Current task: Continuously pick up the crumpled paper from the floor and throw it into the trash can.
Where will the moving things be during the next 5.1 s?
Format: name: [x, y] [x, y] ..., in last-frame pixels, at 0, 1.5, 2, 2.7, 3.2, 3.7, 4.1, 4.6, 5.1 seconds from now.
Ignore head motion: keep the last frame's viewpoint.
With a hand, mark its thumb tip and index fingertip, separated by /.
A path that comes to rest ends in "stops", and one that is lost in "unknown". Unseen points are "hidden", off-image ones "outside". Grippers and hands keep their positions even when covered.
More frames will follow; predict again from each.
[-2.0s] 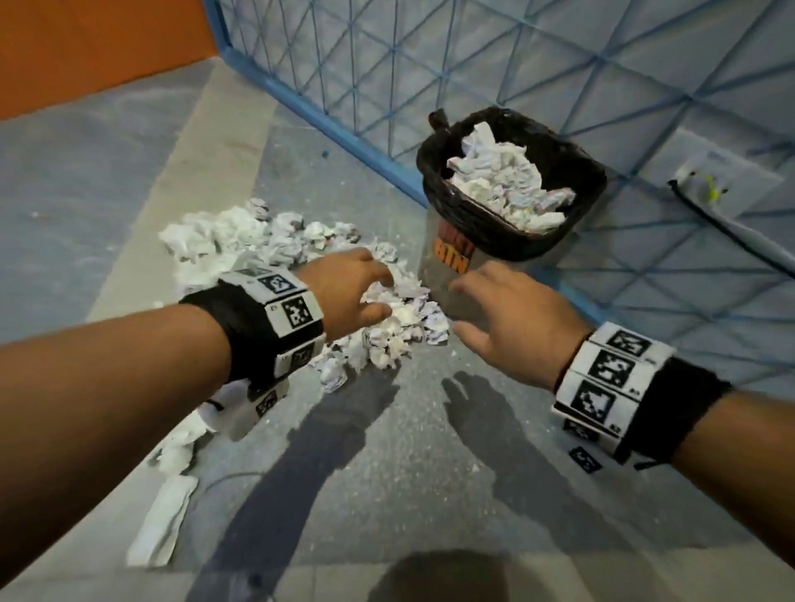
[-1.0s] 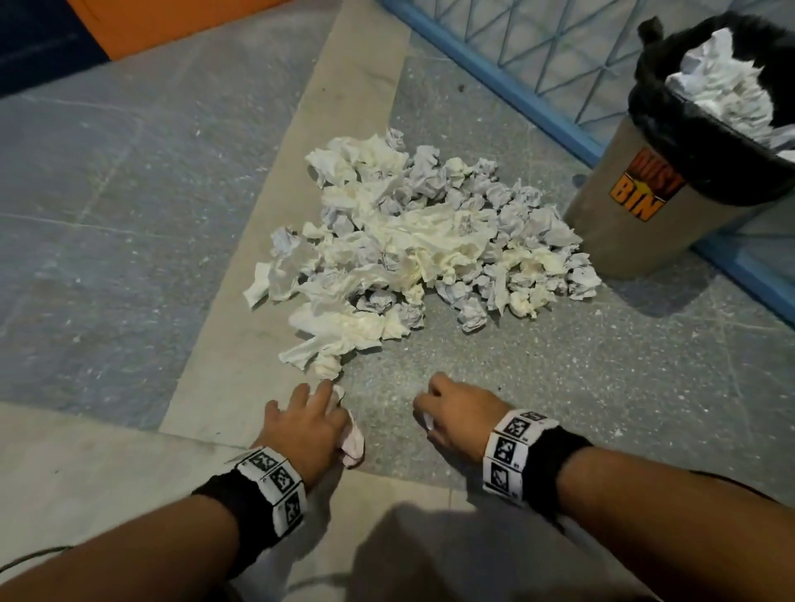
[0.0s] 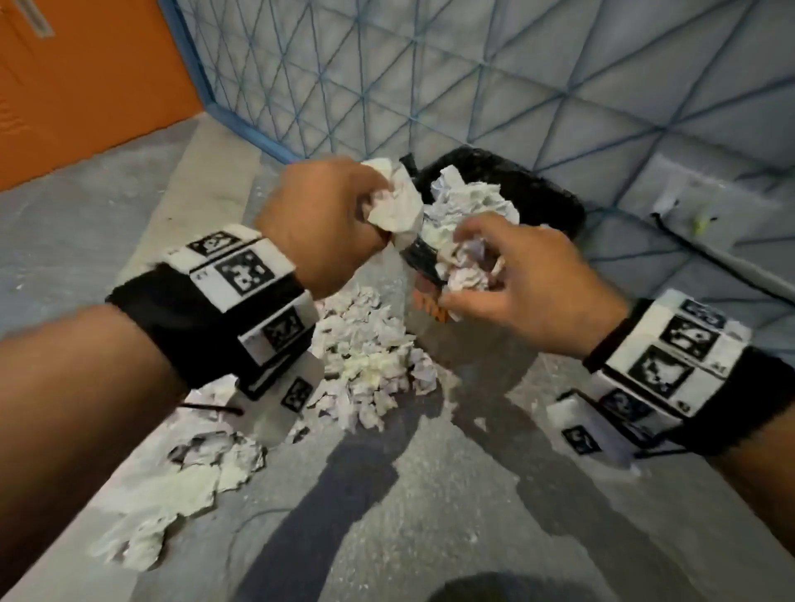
folded white paper strip: [395, 201] [423, 198] stops
wide white paper sheet: hidden [369, 372] [360, 364] [525, 65] [485, 194] [485, 194] [485, 194] [485, 194] hidden
crumpled white paper wad: hidden hidden hidden hidden hidden hidden [333, 392] [352, 133] hidden
crumpled greyish paper wad: hidden hidden hidden hidden hidden hidden [382, 359] [446, 156] hidden
left hand: [399, 220]/[388, 189] [324, 370]/[324, 345] [293, 355]/[306, 352] [489, 31]/[494, 15] [426, 134]/[424, 141] [337, 387]/[346, 361] [320, 395]/[324, 389] [383, 118]/[391, 104] [472, 216]/[462, 226]
right hand: [437, 304]/[452, 243] [384, 386]/[392, 370] [384, 372]/[388, 367] [518, 172]/[531, 163] [468, 187]/[467, 157] [378, 367]/[377, 321] [391, 372]/[386, 366] [433, 172]/[436, 169] [501, 236]/[487, 240]

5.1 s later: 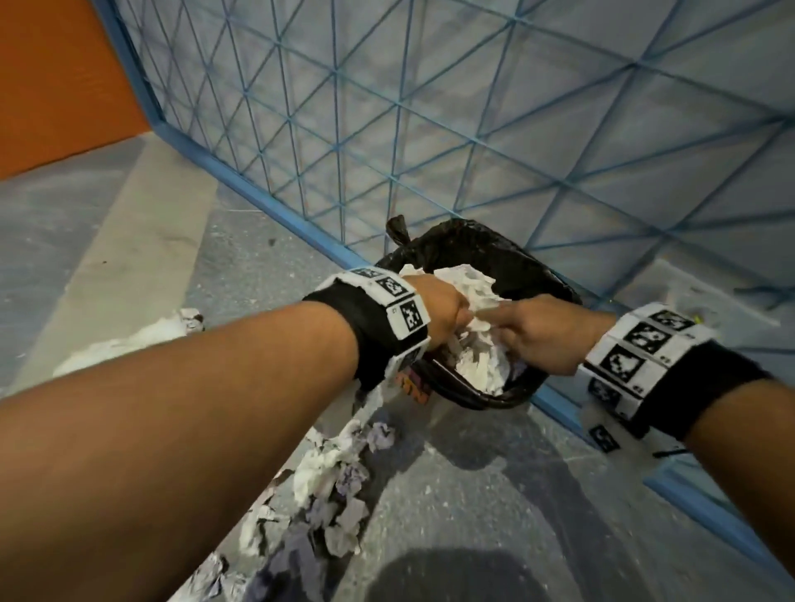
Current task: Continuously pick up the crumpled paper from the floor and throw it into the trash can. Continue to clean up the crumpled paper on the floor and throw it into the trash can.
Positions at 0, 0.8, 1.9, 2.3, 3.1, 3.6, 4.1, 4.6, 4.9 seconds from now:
crumpled white paper piece: hidden [309, 483] [290, 436] [453, 283] hidden hidden hidden hidden hidden
small crumpled white paper: hidden [341, 525] [351, 486] [507, 292] hidden hidden hidden hidden hidden
crumpled cream paper wad: hidden hidden hidden hidden hidden [268, 508] [331, 133] hidden hidden
crumpled lavender paper wad: hidden hidden hidden hidden [338, 442] [330, 481] [466, 262] hidden hidden
left hand: [466, 310]/[452, 313] [303, 591]/[319, 513] [287, 461]/[300, 417] [446, 297]/[453, 245] [255, 540]/[274, 482] [249, 522]/[259, 502] [352, 135]/[350, 107] [455, 325]/[440, 323] [453, 264]/[464, 247]
right hand: [496, 333]/[479, 329] [342, 550]/[334, 470] [363, 501]/[343, 479] [503, 313]/[499, 277] [320, 486]/[330, 425] [335, 485]/[333, 480] [439, 289]/[449, 286] [470, 339]/[460, 337] [498, 284]/[484, 232]

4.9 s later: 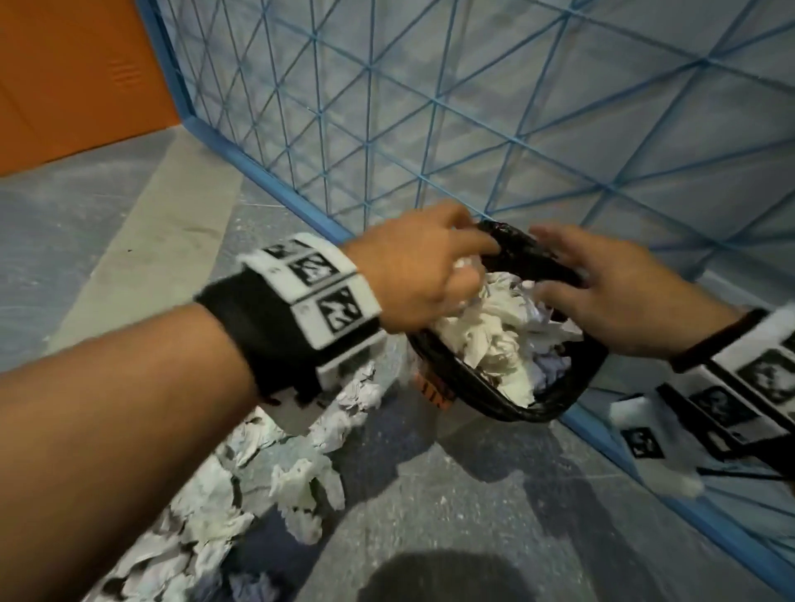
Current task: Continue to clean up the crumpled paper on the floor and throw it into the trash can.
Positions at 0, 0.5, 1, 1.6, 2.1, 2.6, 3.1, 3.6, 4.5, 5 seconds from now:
crumpled cream paper ball: [303, 524] [303, 524] [293, 513] [437, 220] hidden hidden hidden hidden hidden hidden
crumpled greyish paper ball: [323, 434] [323, 434] [324, 465] [525, 271] [545, 307] hidden hidden hidden hidden hidden
small white paper ball: [252, 587] [252, 587] [252, 587] [252, 587] [252, 587] [252, 587] [225, 547] hidden hidden hidden
small cream paper scrap: hidden [352, 487] [352, 487] [352, 487] [352, 487] [352, 487] [352, 487] [332, 458] [520, 322] hidden
left hand: [494, 266]/[503, 249] [281, 522]/[297, 472] [286, 548]/[297, 524] [451, 234]/[459, 188] [499, 312]/[480, 315] [248, 525]/[253, 481] [257, 590]/[252, 583] [262, 506]/[267, 486] [496, 336]/[501, 332] [389, 269]/[410, 259]
right hand: [535, 291]/[522, 235] [346, 492]/[327, 467] [338, 466]/[326, 450] [514, 295]/[525, 271] [529, 317]/[541, 320] [330, 492]/[327, 450] [309, 512]/[315, 445] [329, 463]/[313, 447] [540, 347]/[525, 342] [461, 296]/[446, 288]

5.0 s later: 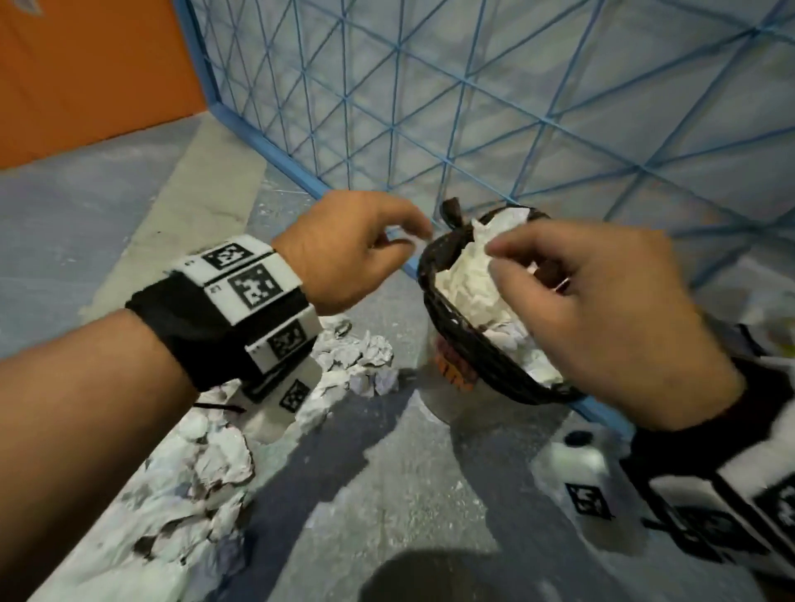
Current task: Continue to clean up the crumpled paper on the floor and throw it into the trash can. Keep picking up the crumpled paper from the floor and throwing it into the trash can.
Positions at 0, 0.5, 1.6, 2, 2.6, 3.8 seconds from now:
crumpled white paper ball: hidden [228, 387] [392, 197] [534, 292] hidden hidden
crumpled greyish paper wad: hidden [348, 369] [494, 199] [561, 308] hidden hidden
crumpled cream tissue: [296, 393] [296, 393] hidden hidden hidden [281, 435]
left hand: [417, 243]/[439, 235] [249, 436]/[254, 393] [388, 205]/[398, 190] [517, 296]/[524, 289] [535, 250]/[551, 247] [250, 452]/[265, 447]
right hand: [493, 266]/[478, 258] [315, 405]/[345, 358] [510, 216]/[519, 248] [537, 322]/[537, 303] [588, 205]/[588, 165] [315, 433]/[311, 428]

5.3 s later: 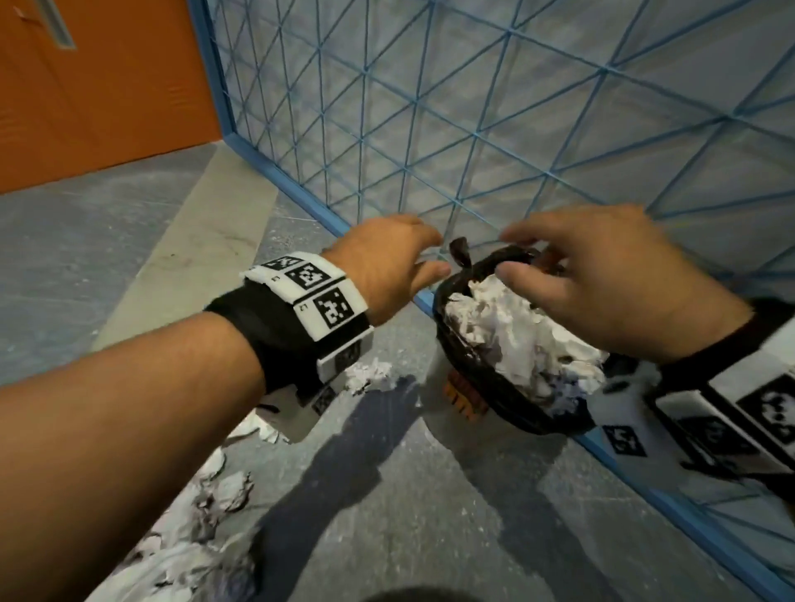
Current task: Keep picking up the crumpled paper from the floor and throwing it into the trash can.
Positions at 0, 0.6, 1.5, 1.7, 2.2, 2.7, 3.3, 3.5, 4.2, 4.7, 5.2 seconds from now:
small lavender paper ball: hidden [209, 504] [279, 475] [310, 449] [444, 341] [571, 313] hidden hidden hidden hidden hidden
small crumpled white paper: hidden hidden [233, 507] [257, 510] [300, 380] [540, 305] hidden hidden hidden hidden hidden
large cream tissue: hidden hidden hidden hidden hidden hidden hidden hidden outside [262, 374] [572, 310]
small lavender paper wad: hidden hidden hidden hidden hidden hidden hidden hidden [222, 587] [339, 402] [590, 305]
left hand: [456, 263]/[445, 238] [157, 554]/[168, 488] [217, 515]/[224, 466] [252, 519]/[248, 494] [294, 392]/[308, 366] [530, 307]/[534, 284] [474, 240]/[460, 234] [287, 377]/[282, 364] [127, 596]/[145, 582] [261, 344]/[267, 332] [528, 302]/[530, 294]
right hand: [497, 269]/[497, 246] [215, 552]/[214, 486] [267, 487]/[261, 461] [293, 468]/[287, 444] [409, 366]/[407, 333] [562, 314]/[565, 305] [522, 234]/[517, 217] [343, 337]/[344, 317] [237, 588]/[240, 575] [301, 436]/[313, 424] [573, 328]/[576, 298]

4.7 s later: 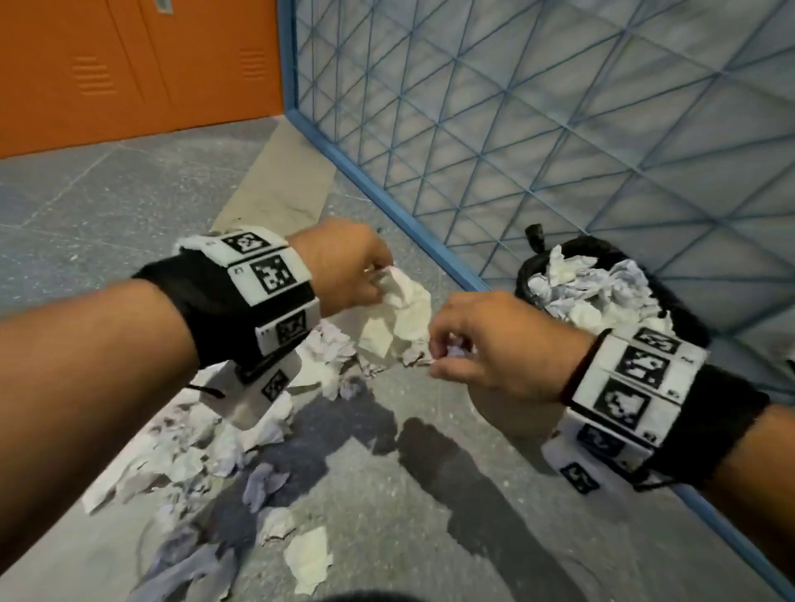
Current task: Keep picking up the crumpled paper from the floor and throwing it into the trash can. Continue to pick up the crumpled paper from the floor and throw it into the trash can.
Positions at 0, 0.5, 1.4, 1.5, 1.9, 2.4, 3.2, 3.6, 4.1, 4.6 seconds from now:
large cream tissue: [391, 317] [665, 293] [628, 323] hidden hidden hidden hidden hidden hidden hidden
small lavender paper wad: [457, 349] [669, 294] hidden hidden hidden hidden hidden hidden hidden hidden
crumpled white paper scrap: hidden hidden hidden hidden hidden [202, 416] [600, 218] [589, 295] hidden hidden
long crumpled white tissue: hidden hidden hidden hidden [246, 416] [263, 429] [649, 224] [623, 290] stops
left hand: [381, 293]/[381, 284] [615, 285]/[614, 278] [527, 219]/[540, 215] [431, 238]/[438, 233] [184, 437]/[186, 398] [196, 444]/[210, 435] [593, 224]/[600, 218] [572, 318]/[573, 315] [643, 274]/[634, 255] [243, 341]/[249, 313]
right hand: [421, 375]/[431, 366] [651, 314]/[656, 286] [644, 227]/[621, 208] [550, 226]/[530, 205] [261, 434]/[258, 389] [284, 451]/[268, 436] [657, 269]/[647, 259] [613, 335]/[595, 331] [660, 314]/[656, 299] [336, 353]/[337, 325]

